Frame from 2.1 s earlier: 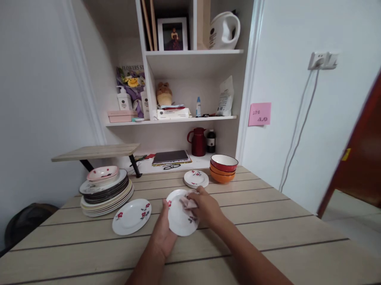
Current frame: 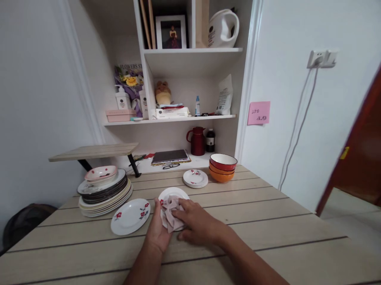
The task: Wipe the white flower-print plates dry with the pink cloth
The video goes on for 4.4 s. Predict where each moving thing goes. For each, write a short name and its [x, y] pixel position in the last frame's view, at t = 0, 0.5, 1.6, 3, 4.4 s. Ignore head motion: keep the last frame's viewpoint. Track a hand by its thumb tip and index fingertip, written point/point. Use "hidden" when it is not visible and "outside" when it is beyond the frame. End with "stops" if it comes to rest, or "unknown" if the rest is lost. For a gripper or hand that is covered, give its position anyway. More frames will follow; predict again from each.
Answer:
white flower-print plate: [174, 208] [187, 216] [186, 215] [183, 213] [188, 215]
pink cloth: [172, 215] [185, 200] [178, 199] [191, 201] [186, 202]
left hand: [164, 198]/[176, 195] [177, 200]/[187, 195] [174, 200]/[185, 195] [172, 199]/[183, 195] [173, 199]/[187, 196]
right hand: [180, 240]/[170, 217] [193, 202]/[184, 189] [178, 214]/[172, 194] [198, 201]/[190, 187] [193, 203]/[182, 195]

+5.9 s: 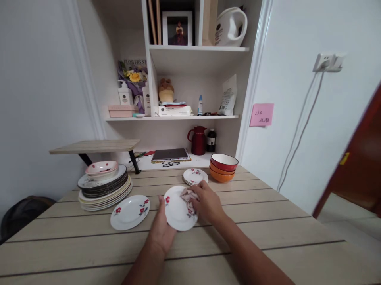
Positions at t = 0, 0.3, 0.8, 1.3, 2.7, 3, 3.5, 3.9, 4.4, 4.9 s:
white flower-print plate: [180, 208] [179, 208] [176, 204] [189, 216] [184, 215] [182, 209] [192, 216] [172, 205] [189, 215] [188, 216]
pink cloth: [189, 198] [176, 213] [186, 198] [183, 198] [177, 206] [192, 201] [179, 204] [183, 214] [176, 205] [189, 196]
left hand: [165, 197]/[179, 191] [166, 195]/[181, 192] [160, 195]/[176, 189] [177, 198]/[189, 195] [173, 198]/[183, 196] [169, 197]/[182, 192] [176, 199]/[189, 196] [157, 195]/[172, 190] [172, 199]/[185, 197] [173, 198]/[188, 195]
right hand: [193, 199]/[188, 191] [181, 218]/[173, 208] [191, 201]/[185, 192] [189, 200]/[183, 190] [179, 207]/[175, 200] [193, 199]/[191, 190] [177, 209]/[174, 197] [186, 222]/[179, 214] [175, 217]/[173, 203] [191, 198]/[189, 190]

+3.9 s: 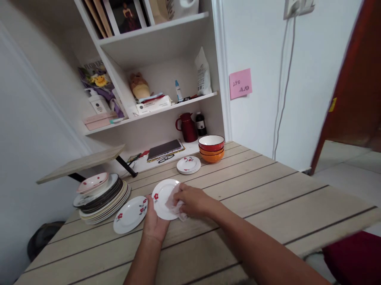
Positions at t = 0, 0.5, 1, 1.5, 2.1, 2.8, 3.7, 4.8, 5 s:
white flower-print plate: [168, 199] [183, 205] [183, 205] [161, 200] [172, 199] [181, 202] [170, 199] [171, 199] [176, 204]
pink cloth: [177, 205] [169, 200] [180, 187] [175, 200] [180, 183] [185, 184] [173, 204] [174, 214] [172, 214]
left hand: [151, 195]/[165, 186] [164, 194]/[177, 189] [165, 194]/[179, 187] [144, 198]/[154, 188] [153, 195]/[167, 184] [164, 193]/[178, 185] [156, 194]/[167, 186] [154, 192]/[168, 187] [168, 194]/[174, 191]
right hand: [181, 212]/[174, 206] [169, 211]/[165, 198] [182, 188]/[180, 181] [181, 212]/[172, 199] [190, 187]/[182, 181] [187, 185]/[185, 178] [176, 209]/[170, 203] [173, 216]/[169, 207] [171, 216]/[167, 204]

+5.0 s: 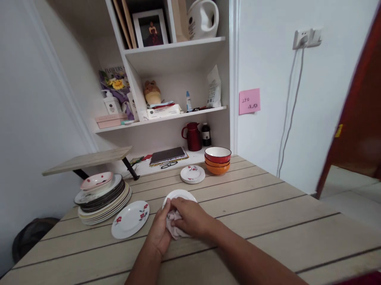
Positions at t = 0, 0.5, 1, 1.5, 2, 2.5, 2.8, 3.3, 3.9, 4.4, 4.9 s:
white flower-print plate: [180, 212] [181, 211] [190, 221] [182, 212] [189, 219] [189, 217] [189, 220] [184, 214] [185, 218] [186, 222] [184, 220]
pink cloth: [175, 222] [184, 202] [180, 205] [176, 219] [181, 203] [177, 215] [181, 202] [174, 219] [183, 204] [177, 213] [177, 217]
left hand: [173, 200]/[179, 199] [171, 201]/[179, 196] [180, 203]/[189, 201] [173, 203]/[180, 201] [178, 204]/[187, 201] [178, 203]/[186, 200] [179, 203]/[187, 202] [175, 203]/[182, 199] [177, 203]/[185, 201] stops
right hand: [174, 224]/[170, 211] [186, 202]/[185, 195] [181, 202]/[178, 198] [179, 222]/[172, 214] [184, 198]/[183, 195] [177, 213]/[172, 209] [183, 198]/[180, 195] [177, 219]/[170, 213] [185, 201]/[181, 197] [179, 210]/[172, 203] [181, 214]/[175, 210]

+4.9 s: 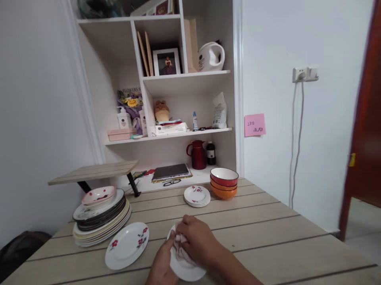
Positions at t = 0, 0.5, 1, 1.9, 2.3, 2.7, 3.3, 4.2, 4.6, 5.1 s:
white flower-print plate: [187, 253] [194, 256] [191, 257] [180, 247] [175, 243] [182, 244] [172, 234] [188, 245] [178, 238] [176, 237]
pink cloth: [180, 247] [183, 232] [180, 245] [183, 235] [176, 232] [180, 245] [177, 245] [179, 232] [173, 263] [177, 243]
right hand: [184, 243]/[178, 238] [185, 226]/[181, 224] [184, 239]/[178, 238] [183, 222]/[177, 231] [185, 248]/[179, 228] [185, 244]/[173, 234] [185, 251]/[169, 241] [186, 236]/[175, 228] [179, 259]/[169, 252] [187, 245]/[178, 236]

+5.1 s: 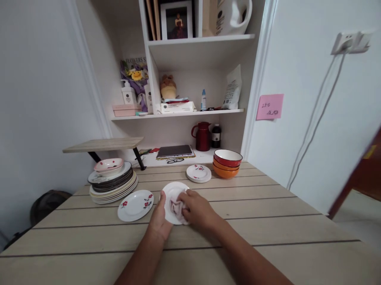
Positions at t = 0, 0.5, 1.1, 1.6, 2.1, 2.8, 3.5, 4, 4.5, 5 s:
white flower-print plate: [177, 203] [182, 206] [185, 208] [185, 208] [173, 198] [188, 214] [176, 192] [189, 201] [166, 191] [178, 189]
pink cloth: [177, 207] [183, 197] [180, 198] [175, 209] [181, 192] [187, 194] [185, 203] [196, 190] [184, 194] [191, 200]
left hand: [169, 192]/[179, 190] [170, 191]/[182, 189] [172, 192]/[185, 190] [172, 192]/[185, 192] [165, 190]/[174, 184] [180, 195]/[185, 191] [170, 190]/[170, 180] [184, 198]/[180, 183] [165, 189]/[167, 182] [177, 192]/[176, 183]
right hand: [186, 210]/[179, 203] [189, 201]/[181, 193] [188, 201]/[179, 194] [182, 209]/[172, 203] [188, 196]/[183, 184] [189, 197]/[184, 183] [182, 197]/[184, 183] [202, 197]/[191, 185] [182, 193]/[181, 183] [187, 191]/[186, 184]

